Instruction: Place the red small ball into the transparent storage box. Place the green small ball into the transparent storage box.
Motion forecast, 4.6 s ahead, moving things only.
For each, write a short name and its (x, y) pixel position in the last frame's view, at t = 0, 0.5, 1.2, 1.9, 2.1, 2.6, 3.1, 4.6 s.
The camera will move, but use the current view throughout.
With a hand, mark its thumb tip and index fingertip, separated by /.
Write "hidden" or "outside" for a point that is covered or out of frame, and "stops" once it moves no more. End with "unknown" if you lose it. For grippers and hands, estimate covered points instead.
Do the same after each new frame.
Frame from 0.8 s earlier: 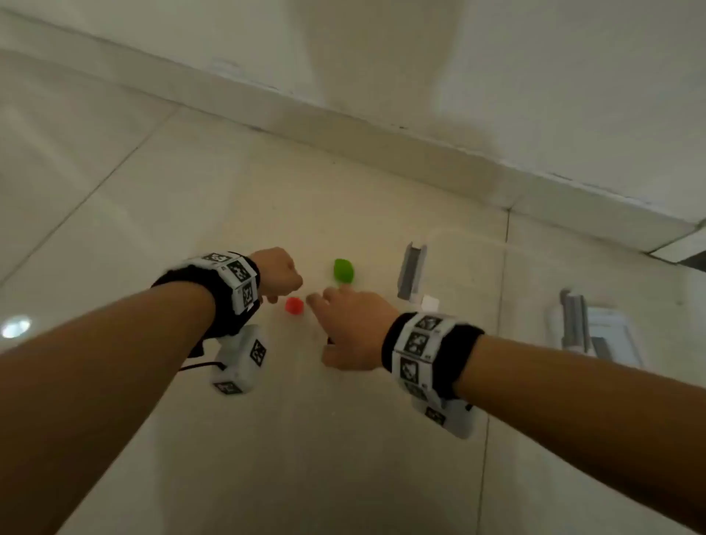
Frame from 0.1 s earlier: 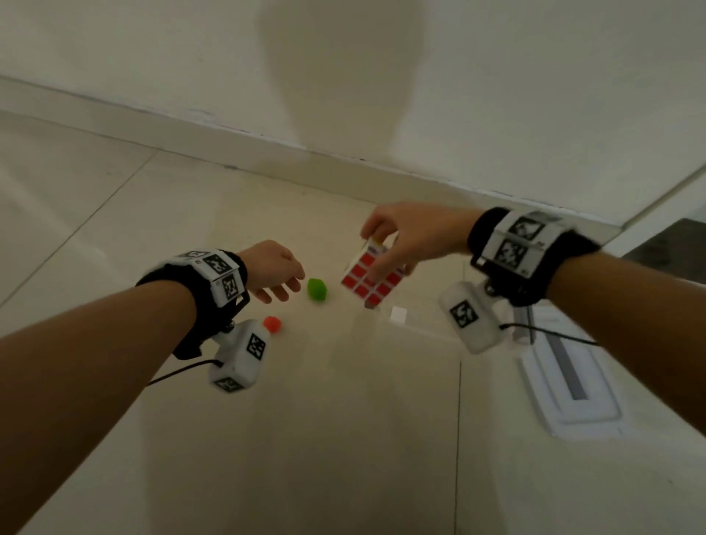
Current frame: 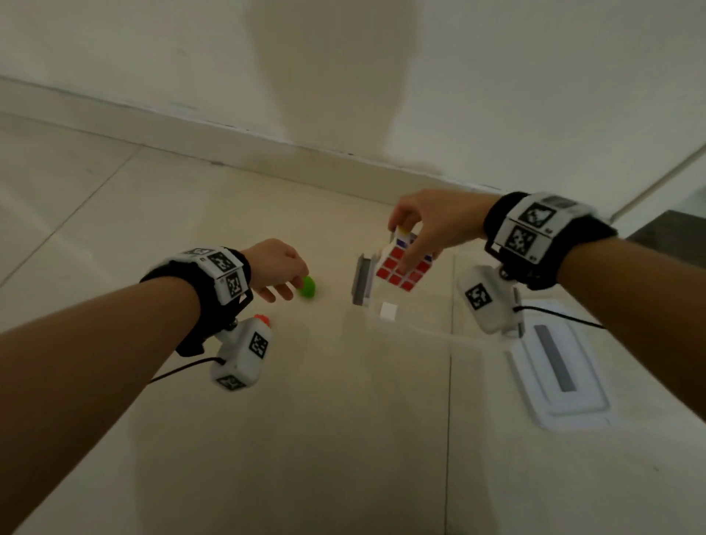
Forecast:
Rubik's cube: (404, 263) (399, 303) (369, 315) stops
small red ball: (263, 320) (263, 320) (263, 320) (306, 262) (337, 231) (380, 289) (360, 298) (360, 298)
small green ball: (307, 288) (307, 288) (307, 288) (307, 288) (307, 288) (307, 288) hidden (398, 300)
left hand: (308, 267)/(308, 277) (378, 284)/(369, 292) (314, 273)/(310, 288) (320, 264)/(305, 261) (352, 234)/(334, 225) (328, 267)/(324, 268) (318, 279)/(325, 277) (359, 286)/(340, 267)
right hand: (396, 267)/(391, 230) (389, 318)/(382, 283) (375, 299)/(371, 295) (360, 224)/(362, 231) (341, 216)/(344, 231) (373, 284)/(380, 292) (378, 284)/(375, 292) (389, 285)/(398, 305)

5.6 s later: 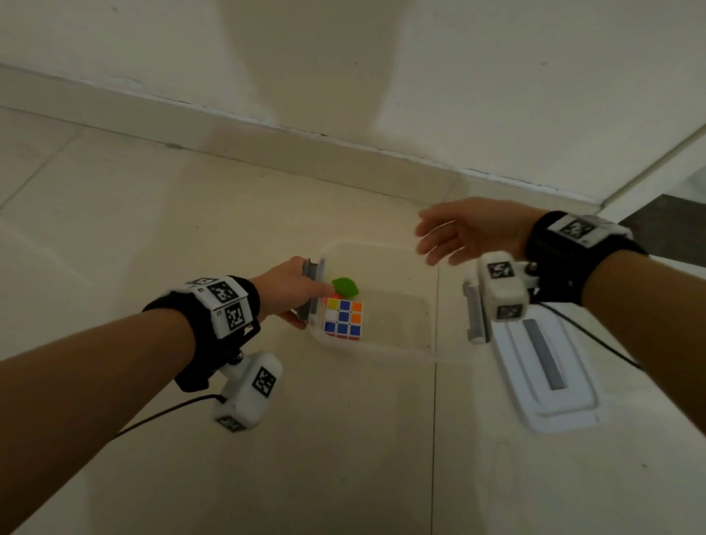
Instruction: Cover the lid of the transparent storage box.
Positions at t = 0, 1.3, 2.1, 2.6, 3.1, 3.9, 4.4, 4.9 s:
white lid with gray handle: (546, 364) (541, 318) (373, 288) (378, 298) (391, 300) (396, 299) (397, 303) (405, 292)
left hand: (337, 286)/(320, 278) (355, 242)/(357, 252) (301, 279)/(306, 271) (308, 261)/(307, 278) (319, 278)/(312, 284) (322, 274)/(307, 293) (324, 277)/(310, 291) (325, 279)/(311, 289)
right hand: (419, 215)/(418, 236) (527, 294)/(548, 285) (352, 287)/(349, 255) (361, 300)/(358, 280) (374, 289)/(374, 278) (448, 304)/(466, 305) (452, 305)/(473, 299) (461, 312)/(463, 310)

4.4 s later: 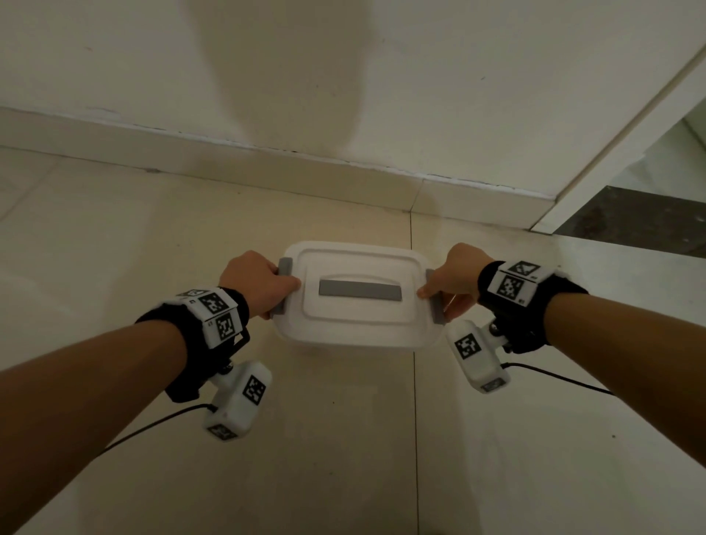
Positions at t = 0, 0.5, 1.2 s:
white lid with gray handle: (359, 293) (362, 286) (381, 178)
transparent storage box: (359, 342) (359, 342) (383, 212)
left hand: (299, 281)/(287, 295) (300, 283)/(288, 294) (325, 178)/(317, 178)
right hand: (419, 298)/(438, 291) (428, 304)/(432, 303) (430, 181)/(434, 198)

